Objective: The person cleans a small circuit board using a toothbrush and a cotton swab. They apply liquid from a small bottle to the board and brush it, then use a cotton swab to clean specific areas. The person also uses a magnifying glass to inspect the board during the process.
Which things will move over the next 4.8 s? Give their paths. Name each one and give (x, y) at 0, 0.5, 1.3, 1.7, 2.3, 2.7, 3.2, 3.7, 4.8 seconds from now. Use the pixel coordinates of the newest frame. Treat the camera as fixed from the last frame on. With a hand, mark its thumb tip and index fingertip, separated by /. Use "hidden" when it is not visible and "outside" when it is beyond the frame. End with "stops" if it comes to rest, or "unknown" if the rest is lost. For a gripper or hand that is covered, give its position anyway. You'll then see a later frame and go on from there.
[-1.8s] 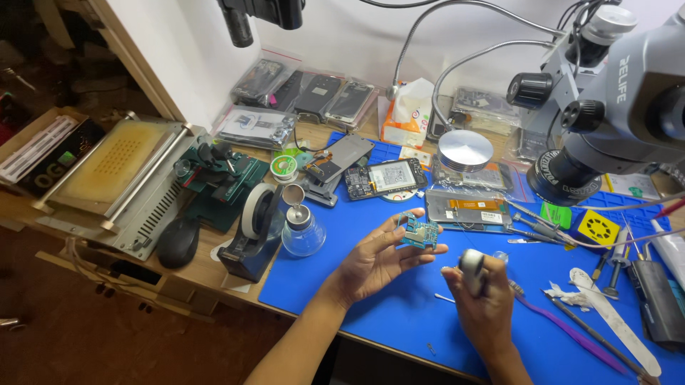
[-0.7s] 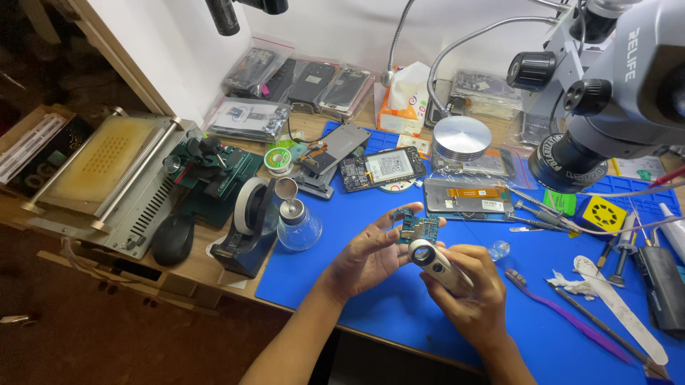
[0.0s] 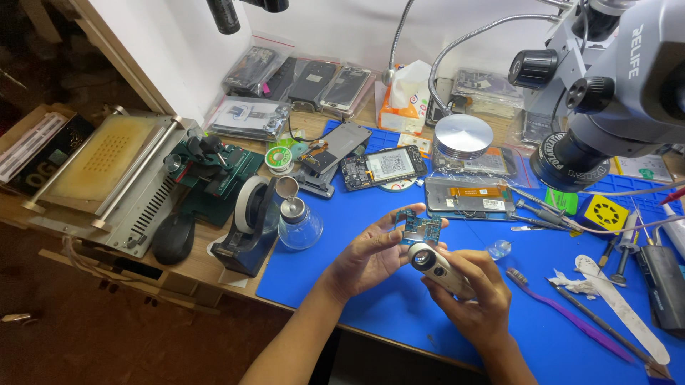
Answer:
small green circuit board: (421, 229) (423, 230) (419, 229) (419, 229) (413, 227) (425, 242) (423, 254) (430, 253) (409, 238)
white handheld magnifier: (440, 271) (436, 270) (439, 269) (440, 269) (461, 263) (470, 254) (471, 245) (482, 241) (459, 251)
left hand: (399, 235)/(423, 210) (402, 240)/(428, 213) (397, 236)/(423, 212) (398, 236)/(424, 212) (400, 229)/(419, 205) (441, 268)/(420, 216) (418, 272)/(409, 235) (415, 265)/(412, 238) (395, 250)/(394, 223)
right hand: (427, 279)/(448, 256) (423, 281)/(444, 256) (426, 280)/(449, 257) (424, 278)/(447, 257) (448, 274)/(476, 254) (445, 254)/(458, 250) (444, 252)/(454, 253) (449, 248)/(469, 248) (443, 257)/(456, 243)

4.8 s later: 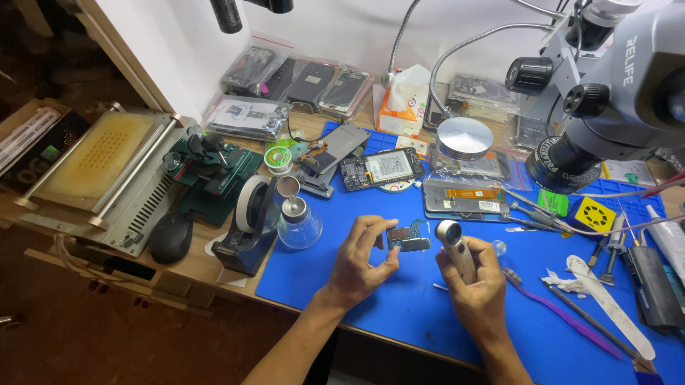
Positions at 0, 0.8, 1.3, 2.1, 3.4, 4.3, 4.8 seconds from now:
small green circuit board: (409, 237) (403, 233) (402, 234) (402, 235) (409, 239) (400, 231) (385, 221)
white handheld magnifier: (457, 250) (437, 259) (438, 259) (439, 260) (450, 254) (556, 275) (559, 292)
left hand: (395, 249)/(395, 222) (392, 245)/(390, 220) (392, 245)/(391, 221) (392, 245)/(391, 221) (396, 250)/(397, 225) (384, 244)/(392, 223) (380, 234)/(384, 213)
right hand: (442, 257)/(454, 243) (425, 270)/(434, 242) (426, 271)/(437, 243) (427, 272)/(438, 246) (444, 261)/(447, 247) (550, 276)/(571, 257) (486, 272)/(491, 260)

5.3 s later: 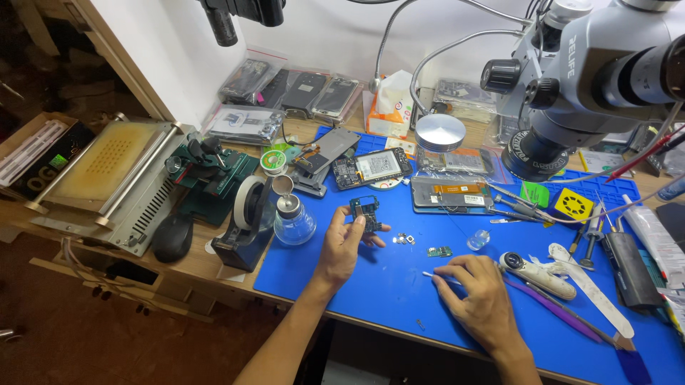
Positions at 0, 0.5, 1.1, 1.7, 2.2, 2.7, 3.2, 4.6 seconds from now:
small green circuit board: (365, 215) (370, 227) (387, 267) stops
white cotton swab: (441, 278) (487, 257) (496, 250) (443, 255) (391, 260) (377, 253) stops
small clear bottle: (478, 240) (478, 240) (482, 241) (403, 272) (352, 258) (354, 259) (356, 260) (359, 263)
left hand: (362, 217)/(366, 214) (373, 231)/(372, 226) (383, 263)/(382, 251) (397, 282)/(407, 262) (359, 266)/(362, 246) (362, 266)/(363, 246) stops
right hand: (436, 280)/(437, 272) (493, 265)/(480, 250) (472, 243)/(492, 236) (401, 284)/(406, 262) (406, 271)/(405, 262) (397, 266)/(398, 260) stops

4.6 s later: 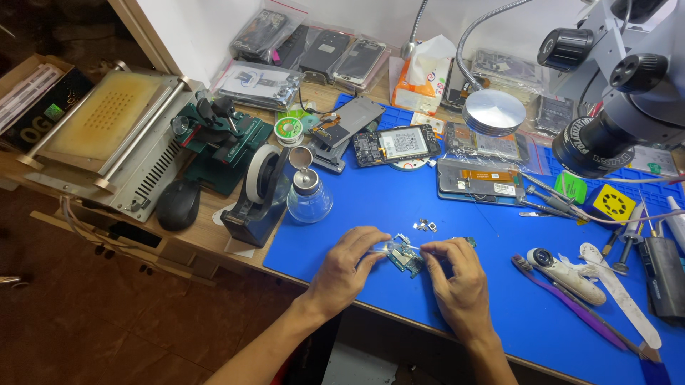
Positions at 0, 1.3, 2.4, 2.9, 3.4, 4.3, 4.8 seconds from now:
small clear bottle: (380, 248) (387, 251) (388, 260) stops
left hand: (383, 256)/(389, 236) (383, 255)/(393, 240) (398, 270)/(392, 251) stops

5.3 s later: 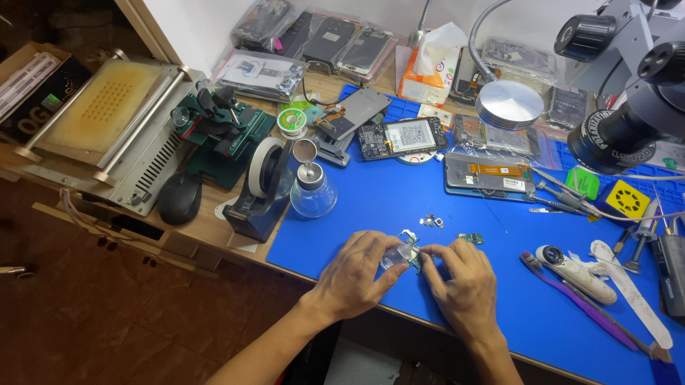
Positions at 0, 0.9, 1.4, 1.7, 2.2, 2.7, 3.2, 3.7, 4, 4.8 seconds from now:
white cotton swab: (417, 249) (417, 247) (413, 249) (415, 247) (429, 239) (449, 245) (428, 244) (438, 238) (465, 256) (422, 247)
small clear bottle: (396, 256) (396, 255) (397, 257) (396, 255) (395, 254) (383, 243) (385, 244) (387, 244) (387, 244) (393, 244)
left hand: (405, 269)/(399, 246) (405, 268)/(400, 246) (405, 268)/(400, 246) (405, 268)/(400, 248) (404, 268)/(401, 244) (391, 252)/(395, 231) (388, 249)/(395, 229) stops
right hand: (423, 256)/(424, 251) (423, 253)/(424, 248) (418, 256)/(419, 250) (420, 253)/(422, 249) (435, 247)/(432, 238) (442, 250)/(438, 231) (439, 258)/(436, 248) (449, 255)/(438, 244) (454, 250)/(449, 239) (429, 255)/(428, 246)

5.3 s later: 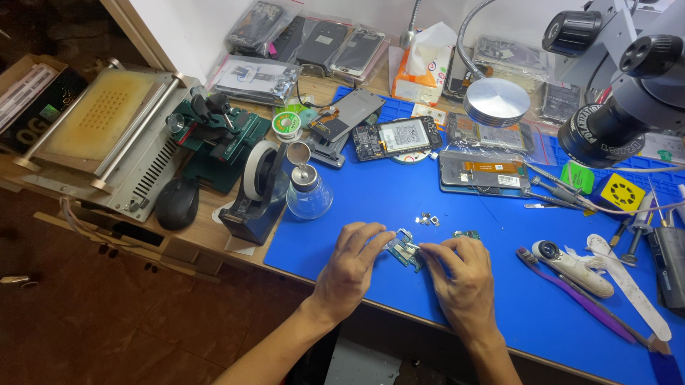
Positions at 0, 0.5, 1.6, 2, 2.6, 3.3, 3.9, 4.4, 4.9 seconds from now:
left hand: (377, 246)/(392, 233) (378, 246)/(393, 233) (394, 261)/(390, 241) stops

